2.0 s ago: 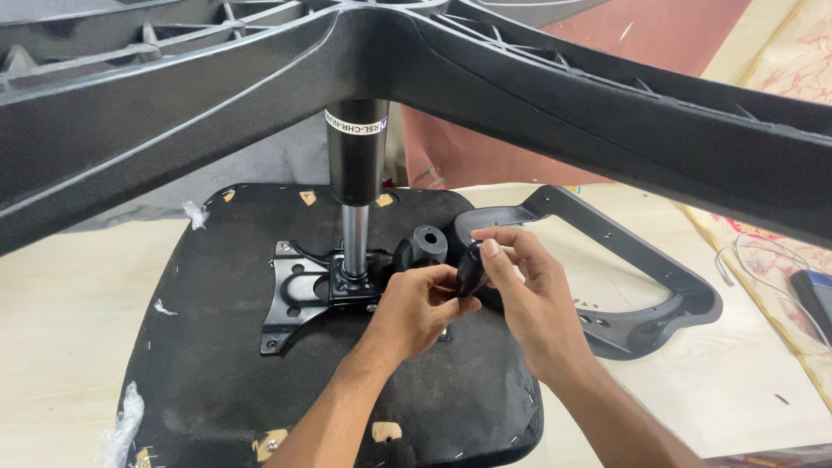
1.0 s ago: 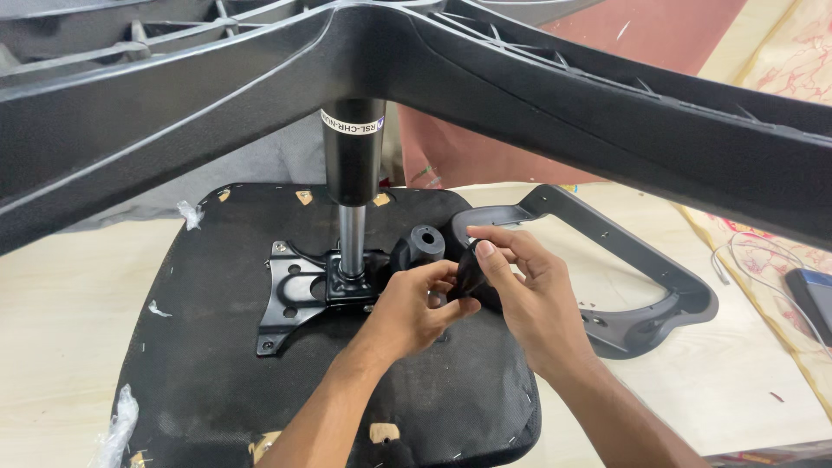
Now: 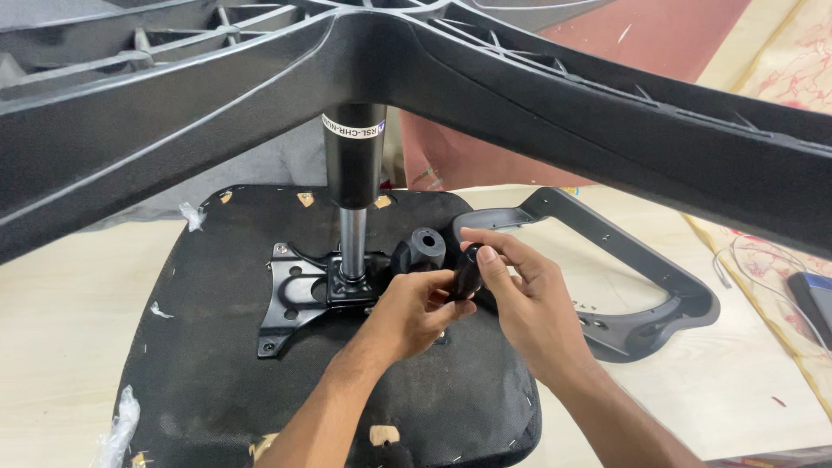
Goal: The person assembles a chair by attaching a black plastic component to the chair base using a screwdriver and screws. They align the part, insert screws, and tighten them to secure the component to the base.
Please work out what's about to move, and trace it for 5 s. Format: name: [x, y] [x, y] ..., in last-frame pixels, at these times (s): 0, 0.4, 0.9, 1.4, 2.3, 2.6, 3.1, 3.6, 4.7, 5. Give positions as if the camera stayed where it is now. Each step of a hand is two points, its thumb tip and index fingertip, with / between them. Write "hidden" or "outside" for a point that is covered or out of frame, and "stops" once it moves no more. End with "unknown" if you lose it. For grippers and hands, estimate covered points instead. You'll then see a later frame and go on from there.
left hand: [477, 307]/[470, 301] [487, 310]/[467, 294] [475, 304]/[472, 290] [471, 308]/[466, 306] [476, 305]/[464, 290] [481, 308]/[460, 288] [479, 304]/[464, 289] [473, 304]/[470, 288] [482, 306]/[471, 283] [473, 304]/[472, 291]
right hand: [483, 254]/[464, 240] [481, 251]/[474, 246] [486, 250]/[470, 235] [500, 250]/[477, 244] [491, 240]/[471, 246] [480, 247]/[466, 239] [487, 241]/[471, 242] [493, 246]/[472, 230] [488, 243]/[472, 246] [496, 240]/[468, 245]

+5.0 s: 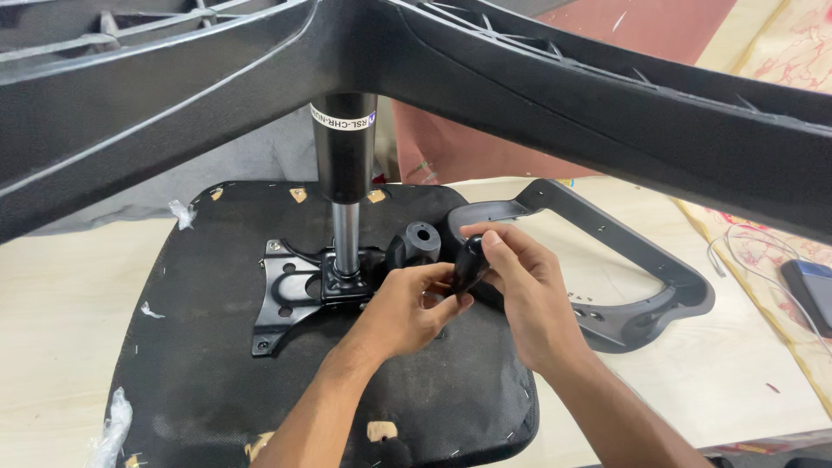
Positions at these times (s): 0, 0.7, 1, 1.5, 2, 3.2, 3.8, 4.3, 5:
right hand: [492, 237]/[464, 242] [494, 233]/[472, 242] [496, 233]/[472, 229] [497, 237]/[468, 240] [494, 234]/[472, 246] [485, 243]/[461, 241] [494, 239]/[470, 248] [493, 238]/[481, 231] [497, 238]/[471, 234]

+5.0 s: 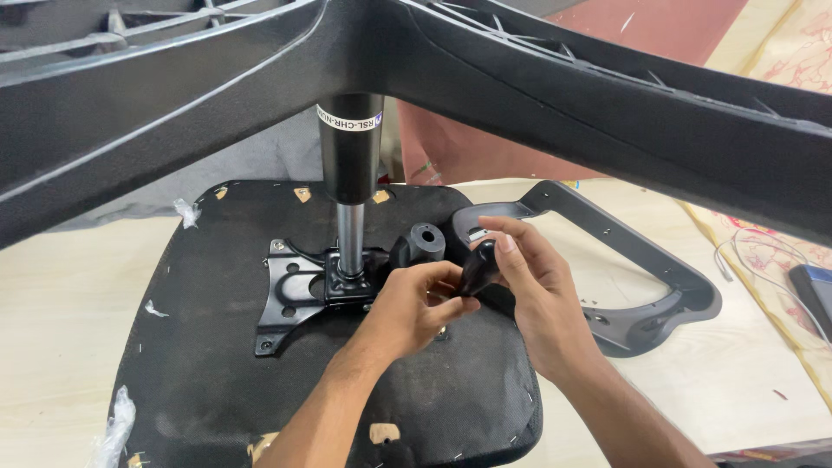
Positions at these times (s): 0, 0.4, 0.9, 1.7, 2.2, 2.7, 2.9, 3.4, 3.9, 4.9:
black-handled screwdriver: [476, 270] [472, 272] [475, 273] [476, 277] [469, 276] [476, 270] [472, 273] [477, 269] [474, 270] [408, 273]
left hand: [478, 307]/[471, 292] [485, 308]/[462, 291] [488, 312]/[470, 289] [482, 315]/[476, 299] [486, 311]/[465, 295] [480, 303]/[474, 290] [484, 307]/[468, 292] [485, 305]/[475, 288] [480, 301]/[475, 286] [454, 285]/[418, 285]
right hand: [504, 240]/[477, 236] [490, 245]/[477, 242] [510, 241]/[483, 244] [498, 252]/[481, 238] [489, 257]/[475, 248] [510, 240]/[483, 235] [488, 254]/[472, 236] [510, 244]/[484, 234] [500, 248]/[481, 229] [431, 341]/[437, 320]

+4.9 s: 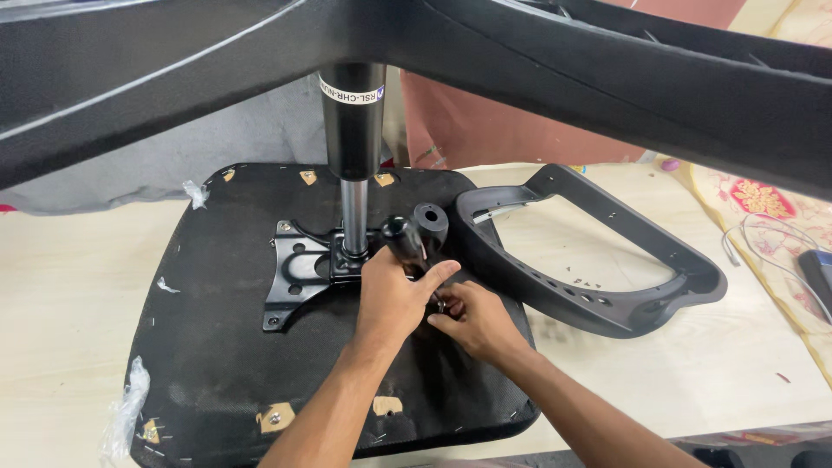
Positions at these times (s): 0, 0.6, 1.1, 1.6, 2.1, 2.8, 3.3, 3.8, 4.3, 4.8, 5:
black-handled screwdriver: [411, 252] [372, 278] [417, 317] [432, 339] [449, 335] [472, 328] [394, 359] [334, 364] [366, 366] [280, 376] [301, 368]
upside-down chair seat with base: [346, 286] [346, 286] [346, 286] [346, 286] [346, 286] [346, 286] [346, 286] [346, 286] [362, 277] [386, 282] [377, 290]
short metal bolt: [441, 307] [444, 302] [488, 282] [587, 258] [589, 273] [549, 272] hidden hidden hidden [383, 322] [383, 322]
left hand: [456, 264]/[421, 265] [414, 266]/[396, 268] [459, 297]/[456, 291] [468, 324]/[475, 326] [466, 308]/[473, 335] [496, 309]/[506, 319] [394, 319]/[412, 337] [332, 326]/[348, 335] [382, 332]/[402, 357] [272, 329]/[292, 349] [293, 324]/[311, 342]
right hand: [434, 321]/[440, 301] [445, 302]/[451, 296] [493, 280]/[492, 282] [589, 263]/[585, 255] [586, 280]/[590, 275] [557, 273]/[552, 267] [433, 313]/[418, 298] [391, 329]/[383, 318] [377, 331]/[377, 301] [366, 407]/[348, 363] [367, 400]/[354, 353]

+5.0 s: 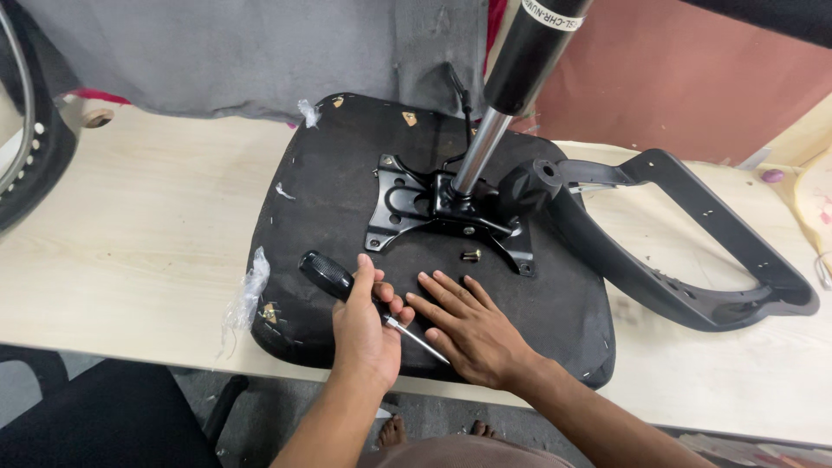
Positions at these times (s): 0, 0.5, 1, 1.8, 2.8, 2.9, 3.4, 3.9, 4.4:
black-handled screwdriver: [368, 302] [398, 298] [405, 304] stops
black plastic loop armrest: [666, 241] [666, 241] [634, 211] [669, 159] [627, 221] [623, 221] [620, 224] [633, 218] [658, 194]
upside-down chair seat with base: [438, 233] [413, 239] stops
left hand: [361, 260]/[377, 278] [394, 267]/[402, 279] [396, 269]/[407, 283] [400, 268]/[406, 280] stops
right hand: [427, 335]/[410, 295] [570, 267]/[603, 221] [585, 260]/[592, 234] [646, 166]/[659, 153] [545, 252]/[562, 220] [537, 250]/[557, 221] [532, 248]/[553, 217] [544, 238]/[566, 209] [601, 176]/[614, 170]

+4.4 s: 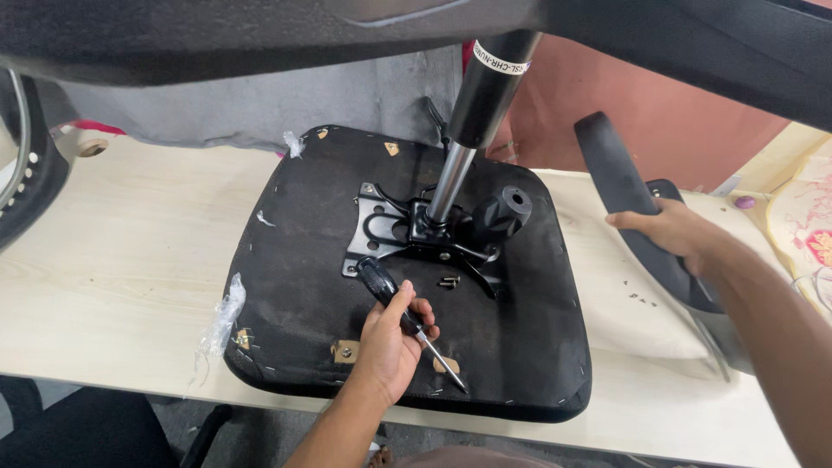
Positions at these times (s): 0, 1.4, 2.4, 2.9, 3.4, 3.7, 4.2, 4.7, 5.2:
black-handled screwdriver: [404, 316] [398, 312] [431, 253] [423, 245] [394, 288] [415, 302] [419, 307] [420, 296] [405, 293]
black plastic loop armrest: [666, 247] [635, 264] [624, 263] stops
left hand: [407, 285]/[410, 296] [393, 291]/[409, 292] [447, 290]/[416, 223] [337, 298]/[344, 285] [343, 354]/[343, 324] [378, 350]/[364, 352] [367, 355]/[362, 346] [361, 355]/[358, 351] [362, 354]/[355, 351]
right hand: [610, 222]/[627, 218] [546, 254]/[580, 230] [428, 264]/[433, 247] [421, 252]/[419, 233] [384, 298]/[400, 272] [400, 315]/[417, 283] [405, 318]/[421, 287] [396, 307]/[426, 285] [382, 318]/[392, 280]

